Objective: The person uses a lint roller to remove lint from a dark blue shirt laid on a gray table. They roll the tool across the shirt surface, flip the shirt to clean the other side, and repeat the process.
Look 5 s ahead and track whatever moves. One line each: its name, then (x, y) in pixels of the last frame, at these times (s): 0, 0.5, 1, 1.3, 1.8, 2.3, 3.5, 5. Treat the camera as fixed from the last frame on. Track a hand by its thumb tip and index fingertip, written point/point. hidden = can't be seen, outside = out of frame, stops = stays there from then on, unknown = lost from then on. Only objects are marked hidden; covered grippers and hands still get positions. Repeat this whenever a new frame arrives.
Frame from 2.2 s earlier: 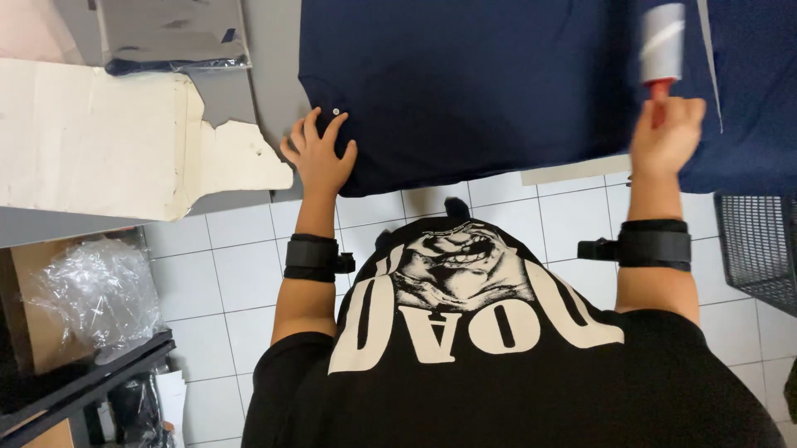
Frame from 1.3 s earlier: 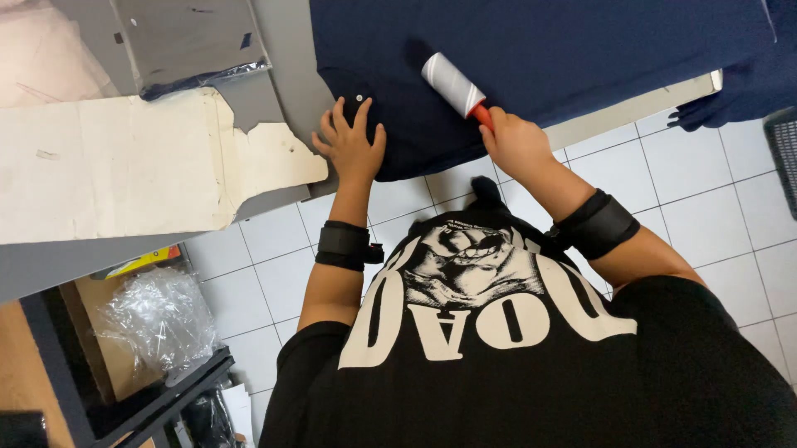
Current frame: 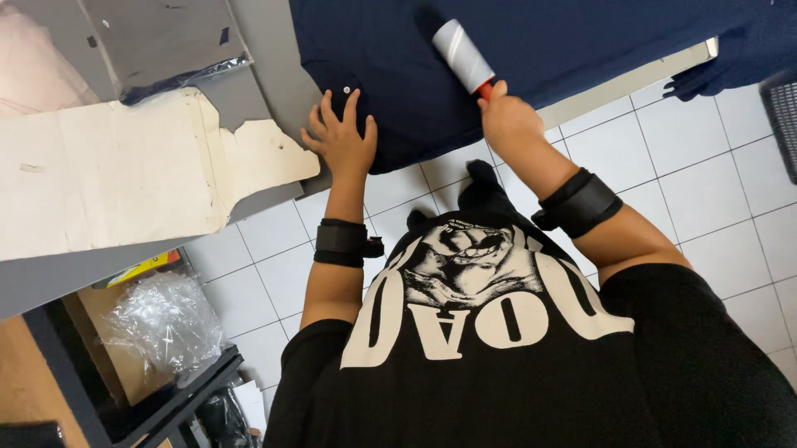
white lint roller with red handle: (468, 63) outside (557, 11) outside outside outside outside (512, 24)
right hand: (482, 100)/(504, 98) (630, 31)/(656, 32) (569, 52)/(592, 50) (631, 26)/(656, 26) (694, 14)/(723, 15) (604, 42)/outside (665, 17)/outside (533, 68)/(537, 21)

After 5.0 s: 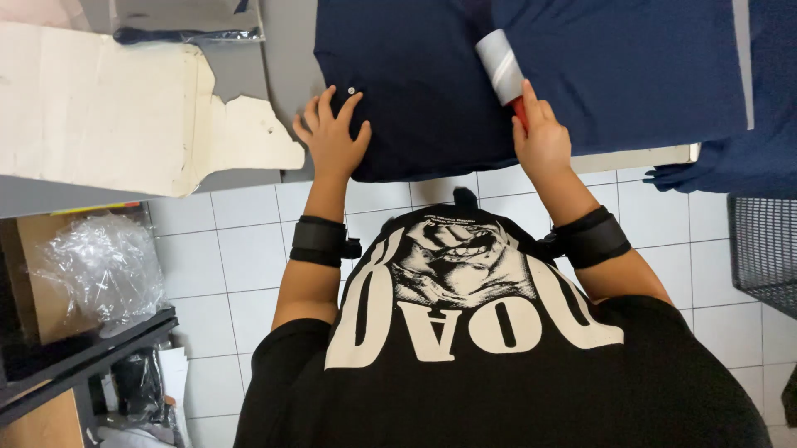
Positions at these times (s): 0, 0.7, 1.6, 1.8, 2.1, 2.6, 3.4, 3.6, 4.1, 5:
white lint roller with red handle: (504, 76) (476, 82) (724, 64) (688, 65) (686, 55) (689, 54) (659, 63) (592, 59) (496, 72) (531, 49)
left hand: (366, 125)/(358, 98) (375, 121)/(365, 93) (337, 143)/(316, 99) (339, 147)/(319, 107) (331, 149)/(309, 115) (340, 147)/(296, 99) (314, 131)/(291, 93) (319, 134)/(297, 90) (324, 138)/(287, 85) (325, 135)/(286, 82)
right hand: (514, 121)/(527, 80) (496, 123)/(502, 89) (692, 110)/(724, 98) (678, 105)/(710, 88) (676, 95)/(700, 88) (675, 94)/(704, 90) (638, 111)/(663, 112) (582, 105)/(606, 96) (516, 113)/(522, 110) (533, 94)/(537, 103)

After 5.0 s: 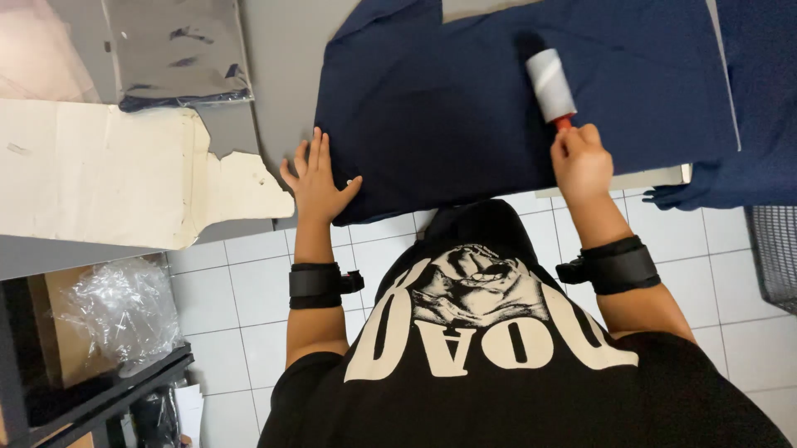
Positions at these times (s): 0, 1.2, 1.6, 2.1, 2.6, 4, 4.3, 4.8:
white lint roller with red handle: (553, 93) (617, 64) (630, 55) (691, 72) (573, 60) (746, 116) (590, 113) (712, 90)
right hand: (558, 133)/(563, 141) (609, 112)/(612, 119) (624, 99)/(626, 108) (680, 116)/(684, 113) (580, 99)/(587, 105) (723, 167)/(722, 170) (600, 156)/(605, 159) (696, 139)/(697, 137)

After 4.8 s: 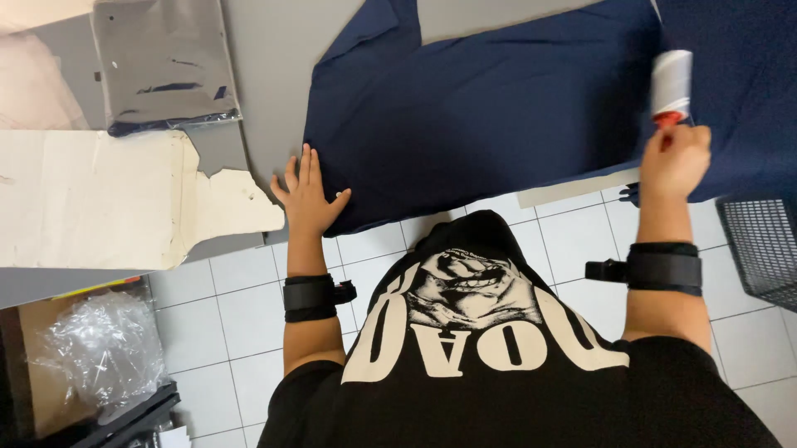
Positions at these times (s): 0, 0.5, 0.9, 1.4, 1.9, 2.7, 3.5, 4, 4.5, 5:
white lint roller with red handle: (671, 93) (444, 159) (498, 100) (416, 151) (387, 180) (372, 148) (695, 89) outside (770, 29) (770, 29)
dark blue T-shirt: (486, 112) (486, 112) (486, 112) (486, 112) (486, 112) (486, 112) (486, 112) (486, 112) (500, 103) (493, 94)
left hand: (348, 193)/(311, 151) (348, 192)/(308, 150) (347, 190)/(305, 147) (349, 192)/(304, 150) (347, 198)/(302, 156) (346, 197)/(301, 154) (355, 190)/(316, 144) (342, 169)/(319, 139) (322, 91)/(303, 77) (321, 33)/(311, 29)
right hand: (662, 139)/(663, 138) (475, 187)/(481, 190) (501, 143)/(508, 147) (450, 173)/(460, 174) (428, 186)/(435, 184) (410, 175)/(413, 169) (678, 146)/(681, 144) (769, 93)/(773, 92) outside (593, 6)/outside

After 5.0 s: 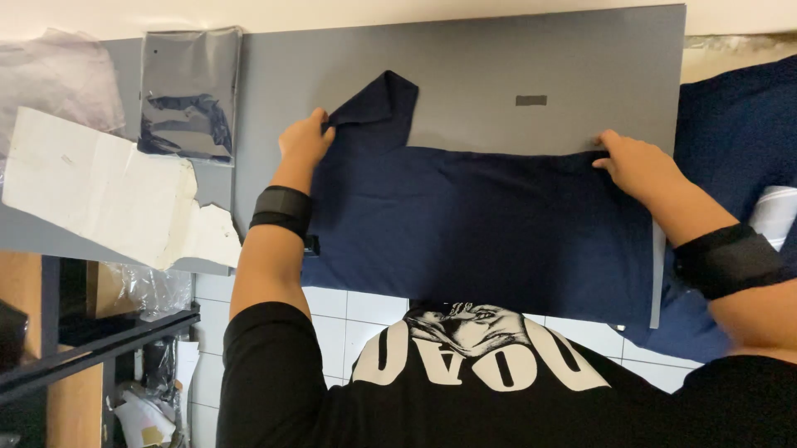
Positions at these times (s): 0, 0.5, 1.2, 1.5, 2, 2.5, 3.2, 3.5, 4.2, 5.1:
white lint roller with red handle: (772, 224) (772, 224) (772, 224) (772, 224) (772, 224) (772, 224) (762, 198) (583, 156) (690, 139) (687, 151)
dark blue T-shirt: (476, 224) (466, 221) (466, 234) (471, 228) (494, 240) (519, 226) stops
left hand: (330, 127)/(322, 121) (308, 133)/(289, 117) (325, 108)/(307, 69) (323, 188)/(324, 139) (318, 188)/(322, 128) (296, 188)/(302, 137) (355, 231)/(329, 183) (377, 214)/(346, 169) stops
right hand: (597, 162)/(602, 140) (618, 157)/(631, 146) (620, 158)/(631, 148) (635, 148)/(649, 142) (673, 182)/(679, 160) (770, 284)/outside (743, 259)/(759, 250) (607, 212)/(621, 186) (670, 198)/(705, 178) (668, 213)/(699, 180)

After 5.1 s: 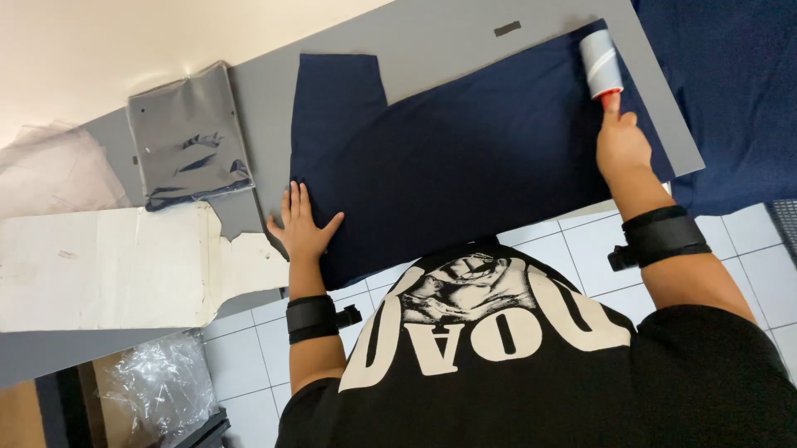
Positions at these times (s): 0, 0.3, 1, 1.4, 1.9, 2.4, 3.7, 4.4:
white lint roller with red handle: (603, 72) (588, 79) (551, 80) (485, 99) (469, 99) (432, 109) (324, 182) (452, 91)
left hand: (343, 217)/(301, 185) (345, 217)/(303, 185) (344, 216)/(302, 184) (344, 212)/(302, 181) (340, 209)/(290, 180) (337, 206)/(286, 179) (337, 214)/(272, 178) (337, 213)/(274, 180)
right hand: (606, 132)/(621, 93) (598, 137)/(610, 99) (564, 141)/(568, 99) (509, 152)/(502, 116) (489, 150)/(485, 115) (453, 158)/(449, 125) (362, 215)/(342, 193) (461, 145)/(466, 111)

